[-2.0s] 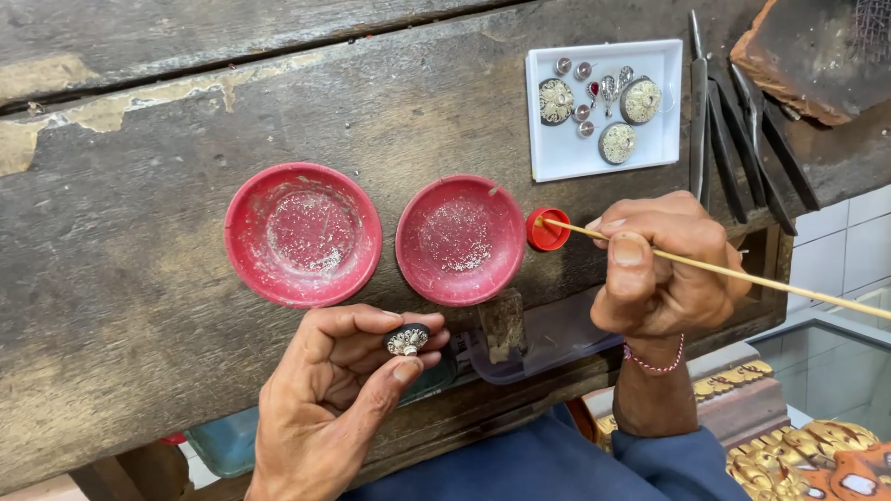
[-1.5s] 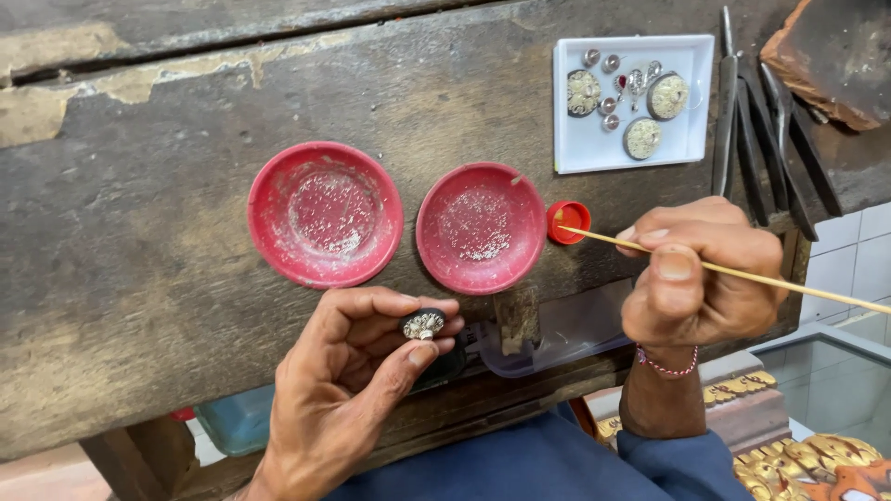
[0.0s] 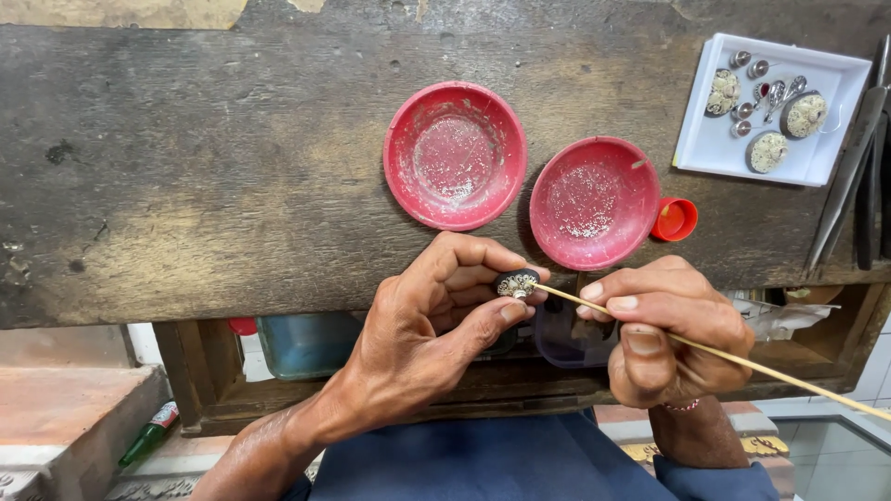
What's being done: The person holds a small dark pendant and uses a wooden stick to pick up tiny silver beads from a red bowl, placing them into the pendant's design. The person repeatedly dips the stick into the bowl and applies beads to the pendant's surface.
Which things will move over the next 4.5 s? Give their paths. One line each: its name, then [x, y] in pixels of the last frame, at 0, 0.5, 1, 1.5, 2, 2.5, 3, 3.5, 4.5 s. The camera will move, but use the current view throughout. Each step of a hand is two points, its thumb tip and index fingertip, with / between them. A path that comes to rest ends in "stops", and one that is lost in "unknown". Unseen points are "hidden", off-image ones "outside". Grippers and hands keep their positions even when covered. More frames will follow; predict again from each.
thin wooden stick: [714, 351] [731, 355] [768, 293] [764, 289] [760, 289] [761, 288] [755, 286] [758, 284] [724, 311]
right hand: [643, 313]/[624, 307] [654, 323]/[628, 309] [722, 268]/[720, 259] [708, 264]/[709, 257] [703, 263]/[706, 252] [707, 262]/[709, 255] [700, 260]/[702, 253] [706, 258]/[710, 252] [684, 297]/[686, 289]

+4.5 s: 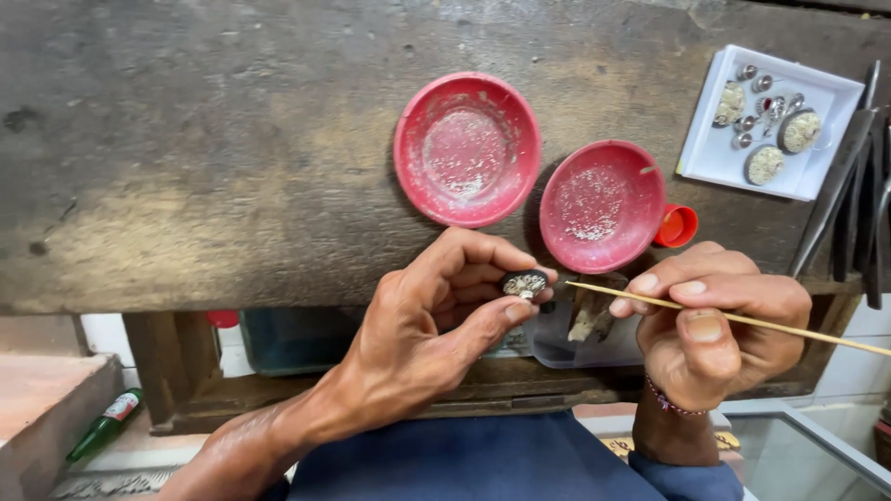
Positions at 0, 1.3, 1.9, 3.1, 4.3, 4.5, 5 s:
thin wooden stick: [731, 317] [710, 316] stops
right hand: [693, 302]/[693, 294] [657, 301]/[647, 292] [660, 302]/[650, 292] [661, 302]/[648, 291] [656, 302]/[646, 293] stops

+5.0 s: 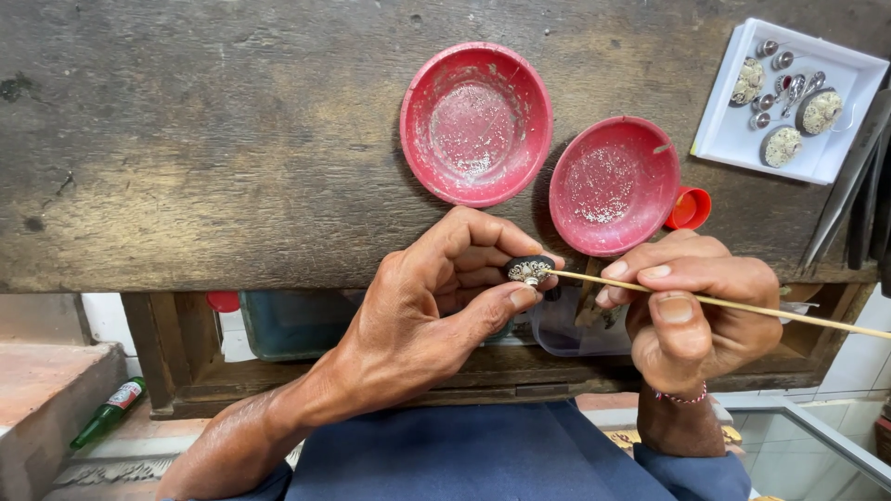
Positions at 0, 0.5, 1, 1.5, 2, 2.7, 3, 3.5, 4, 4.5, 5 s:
thin wooden stick: [723, 303] [722, 303] [721, 305] [720, 304] [719, 305] [720, 301] [721, 300] [720, 298] [738, 299] [741, 292] [733, 319]
left hand: [530, 295]/[528, 255] [530, 295]/[528, 255] [530, 294]/[528, 254] [530, 294]/[528, 255] [530, 294]/[528, 255] [528, 299]/[529, 259] [528, 298]/[532, 260] [531, 297]/[532, 261] [534, 303]/[554, 265] [535, 308]/[560, 268] [530, 296]/[545, 253]
right hand: [667, 287]/[661, 276] [671, 287]/[664, 276] [675, 289]/[665, 276] [671, 289]/[660, 275] [672, 287]/[661, 274] [673, 288]/[663, 279] [669, 286]/[659, 277] [672, 287]/[659, 277] [685, 286]/[676, 277] [683, 277]/[665, 269] [693, 298]/[667, 288]

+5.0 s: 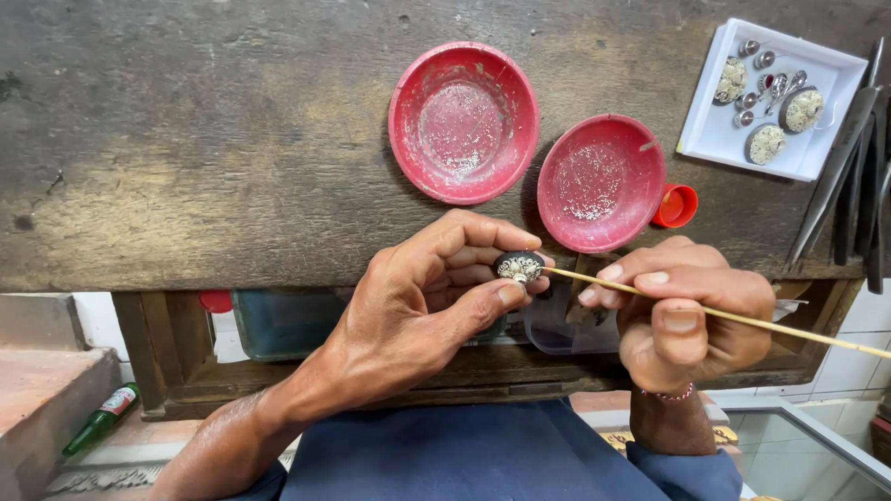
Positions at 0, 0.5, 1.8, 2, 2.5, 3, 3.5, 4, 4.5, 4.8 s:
right hand: [677, 291]/[653, 283] [663, 289]/[641, 278] stops

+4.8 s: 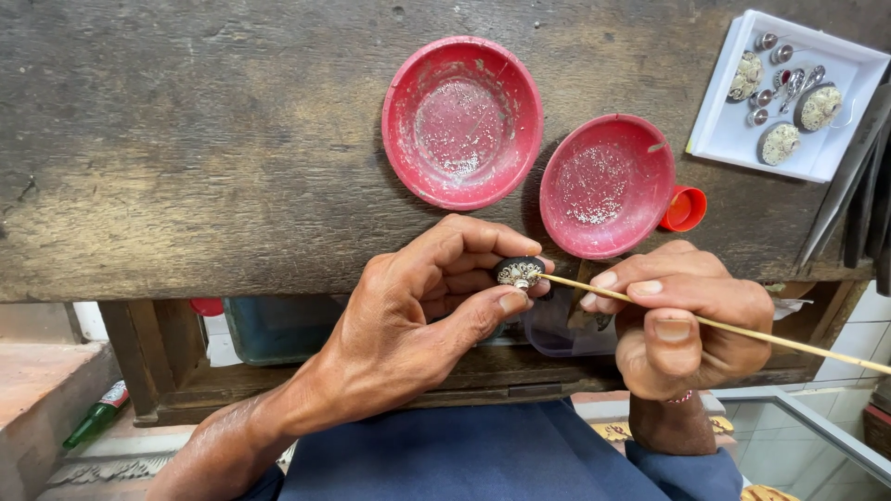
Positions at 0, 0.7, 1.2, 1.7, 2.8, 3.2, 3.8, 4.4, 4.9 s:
thin wooden stick: [717, 324] [718, 327] [716, 328] [715, 329] [718, 330] [741, 328] [778, 297] [768, 289] [767, 285]
right hand: [668, 303]/[641, 287] [659, 300]/[640, 289] [656, 300]/[638, 288] [654, 300]/[636, 288] [669, 306]/[653, 291] [693, 298]/[683, 287] [720, 260]/[705, 250] stops

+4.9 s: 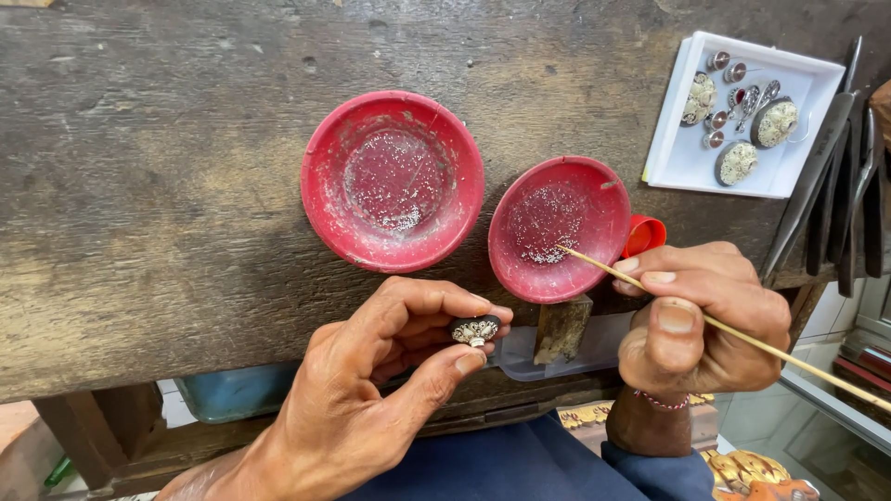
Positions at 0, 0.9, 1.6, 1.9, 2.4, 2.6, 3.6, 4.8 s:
thin wooden stick: [727, 328] [739, 343] [682, 370] [680, 367] [675, 364] [677, 364] [674, 363] [668, 359]
right hand: [679, 298]/[666, 286] [711, 325]/[693, 308] [635, 351]/[613, 333] [630, 348]/[607, 329] [623, 346]/[605, 327] [626, 347]/[604, 328] [626, 344]/[606, 328] [627, 352]/[610, 326]

